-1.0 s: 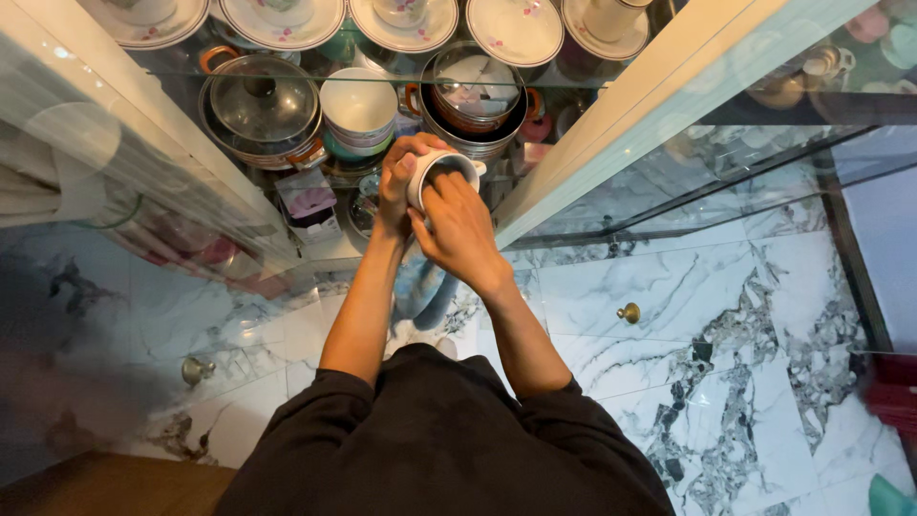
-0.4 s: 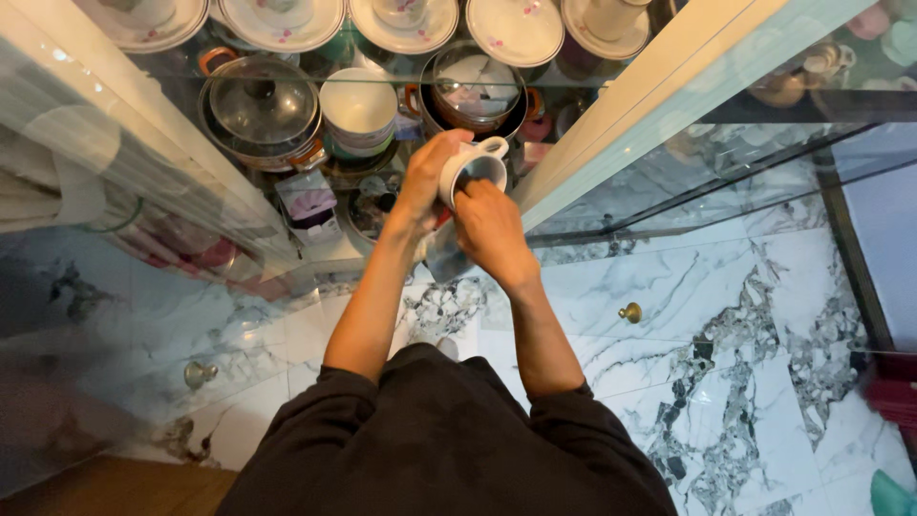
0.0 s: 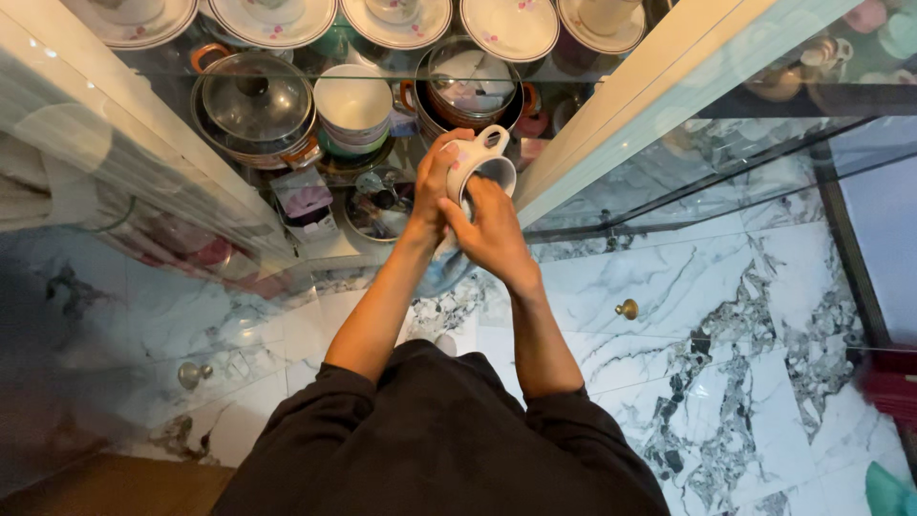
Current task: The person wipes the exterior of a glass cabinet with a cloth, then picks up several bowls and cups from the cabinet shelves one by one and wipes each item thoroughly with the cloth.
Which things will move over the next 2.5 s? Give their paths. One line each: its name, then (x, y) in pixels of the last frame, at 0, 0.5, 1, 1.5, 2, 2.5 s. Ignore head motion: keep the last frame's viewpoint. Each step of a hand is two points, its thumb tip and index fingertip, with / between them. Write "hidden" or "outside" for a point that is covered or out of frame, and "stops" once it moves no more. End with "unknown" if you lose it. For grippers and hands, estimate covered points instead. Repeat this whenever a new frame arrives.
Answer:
white floral cup: (479, 168) (447, 145) (452, 157) (464, 162) (468, 172) (478, 166)
blue patterned cloth: (447, 265) (448, 236) (441, 255) (445, 278) (447, 257) (447, 265)
left hand: (449, 149)/(467, 139) (400, 133)/(418, 123) (432, 143)/(441, 133) (423, 114)/(469, 124) (452, 142)/(479, 136) (467, 159)/(473, 124)
right hand: (444, 207)/(454, 195) (455, 205)/(468, 155) (436, 221)/(446, 188) (468, 212)/(467, 205) (462, 218)/(455, 194) (467, 192)/(458, 182)

